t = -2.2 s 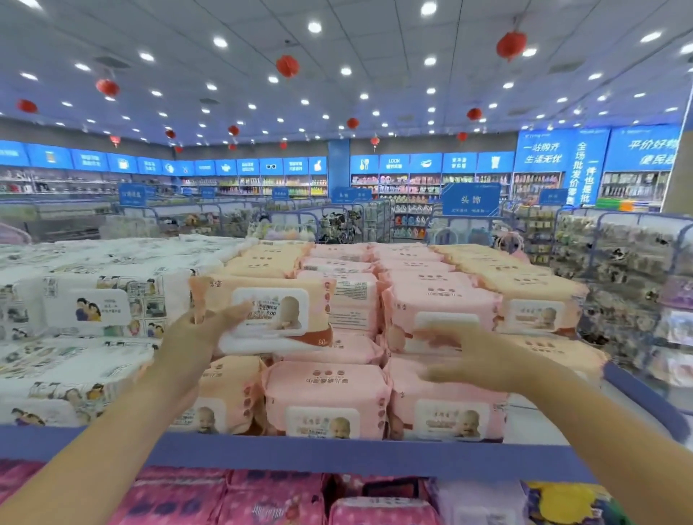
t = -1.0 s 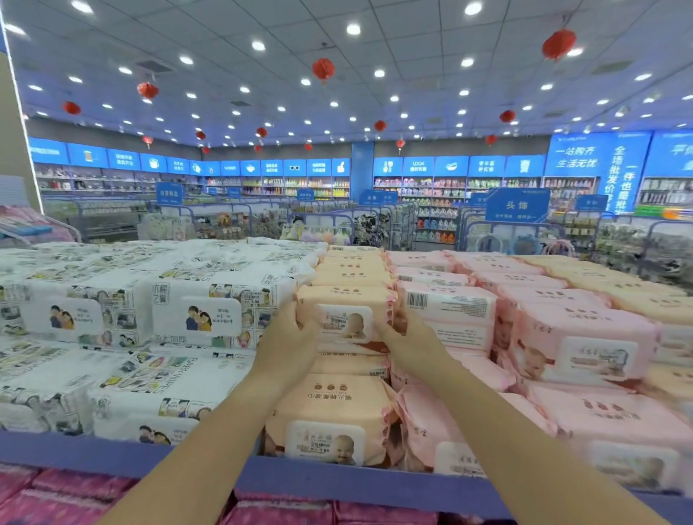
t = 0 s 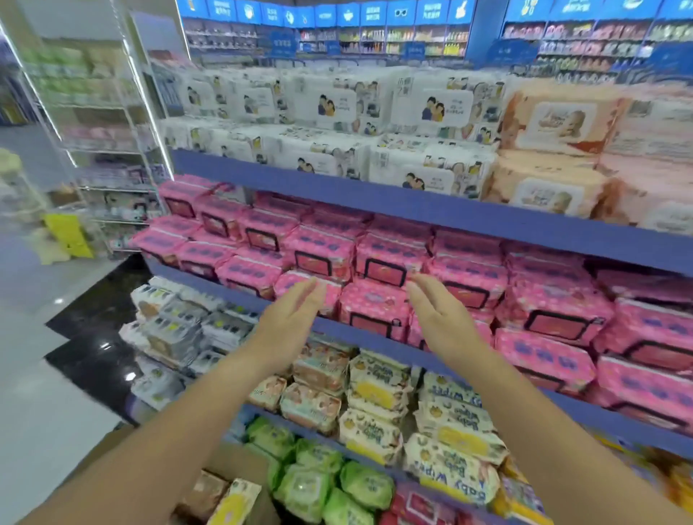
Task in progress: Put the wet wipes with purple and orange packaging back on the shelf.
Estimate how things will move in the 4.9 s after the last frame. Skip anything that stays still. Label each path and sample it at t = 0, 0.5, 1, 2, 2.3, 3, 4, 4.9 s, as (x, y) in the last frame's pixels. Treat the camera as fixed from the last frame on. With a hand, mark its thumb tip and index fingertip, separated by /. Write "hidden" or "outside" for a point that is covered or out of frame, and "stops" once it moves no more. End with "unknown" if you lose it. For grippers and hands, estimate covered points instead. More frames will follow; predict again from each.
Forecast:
purple wipes pack: hidden (148, 465) (148, 465) (153, 466) (149, 465) (135, 466) (37, 305) (168, 359)
orange bear wipes pack: (201, 493) (201, 493) (201, 493) (199, 490) (192, 490) (182, 483) (100, 364) (233, 369)
left hand: (313, 289)/(312, 278) (108, 394)/(123, 408) (134, 437)/(134, 452) (154, 468)/(152, 467) (148, 466)/(150, 464) (133, 467)/(136, 461) (5, 307)/(52, 291) (154, 364)/(168, 355)
right hand: (400, 286)/(403, 274) (205, 395)/(224, 391) (188, 462)/(198, 464) (205, 479)/(211, 494) (192, 490)/(201, 501) (181, 489)/(194, 490) (117, 379)/(150, 380) (242, 387)/(266, 376)

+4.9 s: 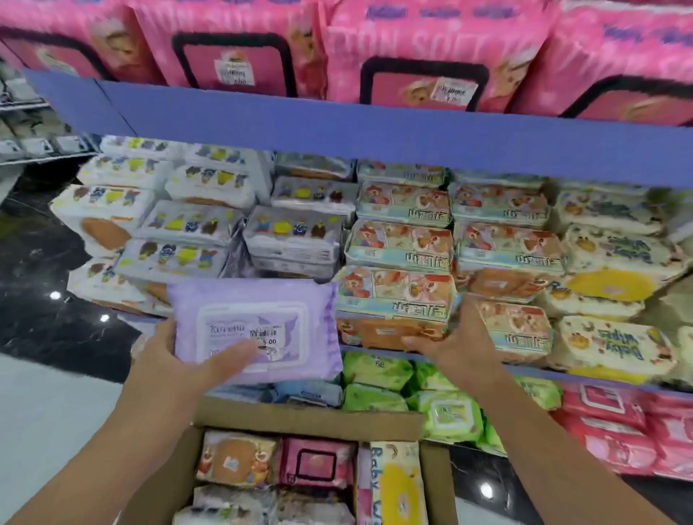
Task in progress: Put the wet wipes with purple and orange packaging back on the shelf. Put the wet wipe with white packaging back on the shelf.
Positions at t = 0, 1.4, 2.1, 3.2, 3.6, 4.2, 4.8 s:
purple wipes pack: (256, 330) hidden hidden outside hidden hidden hidden

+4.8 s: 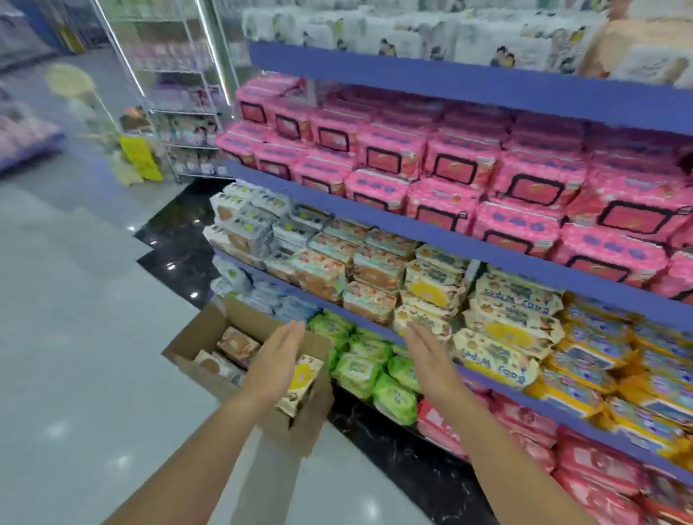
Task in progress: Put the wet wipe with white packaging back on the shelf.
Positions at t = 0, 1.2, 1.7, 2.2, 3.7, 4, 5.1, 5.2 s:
white wipes pack with brown lid: (209, 364) (209, 364) (207, 374) (210, 357) (169, 54) (165, 46) (214, 62) (224, 76)
white wipes pack with family picture: (232, 375) (232, 375) (245, 394) (243, 379) outside outside outside outside
left hand: (299, 321)/(302, 316) (201, 359)/(203, 352) (193, 375)/(206, 362) (204, 355)/(207, 344) (114, 42)/(129, 3) (118, 28)/outside (121, 23)/(151, 21) (115, 26)/(158, 45)
right hand: (406, 323)/(405, 317) (242, 361)/(257, 369) (242, 409)/(264, 389) (235, 388)/(257, 380) (207, 4)/outside outside (152, 27)/(182, 37) (158, 35)/(186, 48)

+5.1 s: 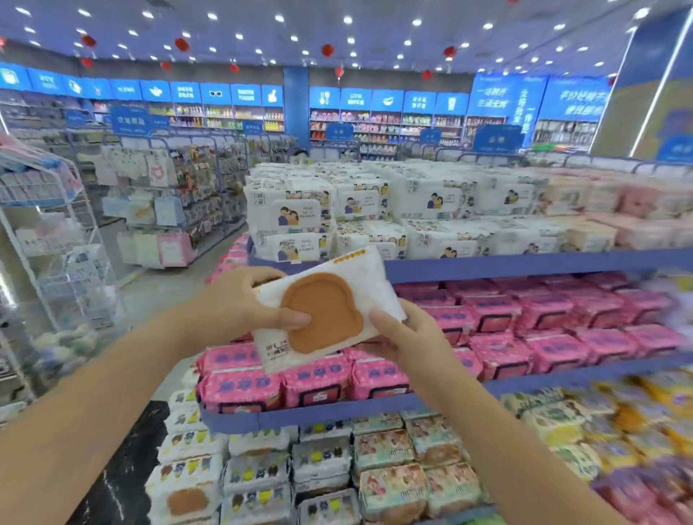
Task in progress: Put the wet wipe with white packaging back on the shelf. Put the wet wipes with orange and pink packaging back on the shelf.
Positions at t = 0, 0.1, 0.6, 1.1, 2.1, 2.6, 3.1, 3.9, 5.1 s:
white wipes pack with brown lid: (325, 308) (358, 326) (434, 426) (307, 470) outside outside outside stops
left hand: (317, 322)/(308, 297) (335, 334)/(329, 325) (419, 423)/(394, 365) (298, 487)/(292, 454) outside/(160, 500) outside/(140, 520) outside outside outside
right hand: (370, 314)/(367, 307) (400, 325)/(395, 321) (412, 389)/(419, 343) (378, 427)/(359, 390) outside/(212, 488) outside/(220, 496) outside outside outside

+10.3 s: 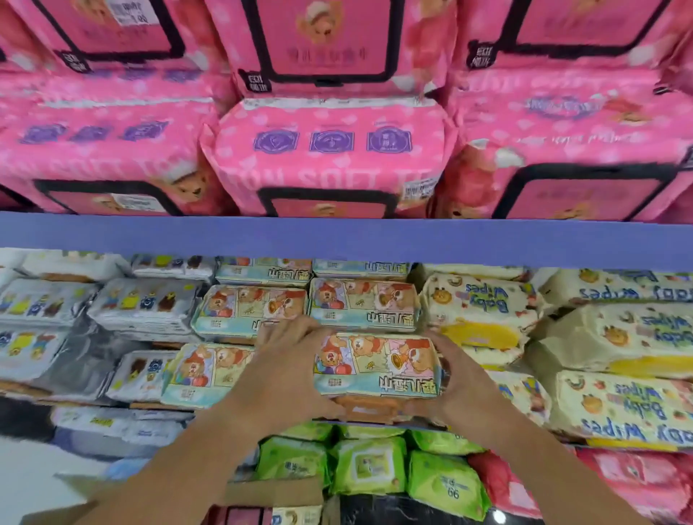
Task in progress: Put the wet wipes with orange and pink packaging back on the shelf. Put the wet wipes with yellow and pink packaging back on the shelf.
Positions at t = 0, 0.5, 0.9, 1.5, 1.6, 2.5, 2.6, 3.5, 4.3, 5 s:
yellow Baby Wipes pack: (296, 516) (296, 516) (296, 516) (296, 516) (296, 516) outside outside outside outside outside
left hand: (358, 410)/(336, 322) (338, 397)/(318, 330) (266, 458)/(265, 398) outside outside outside outside outside outside unknown
right hand: (405, 417)/(411, 347) (397, 406)/(405, 364) (369, 452)/(397, 419) outside outside outside outside outside outside unknown

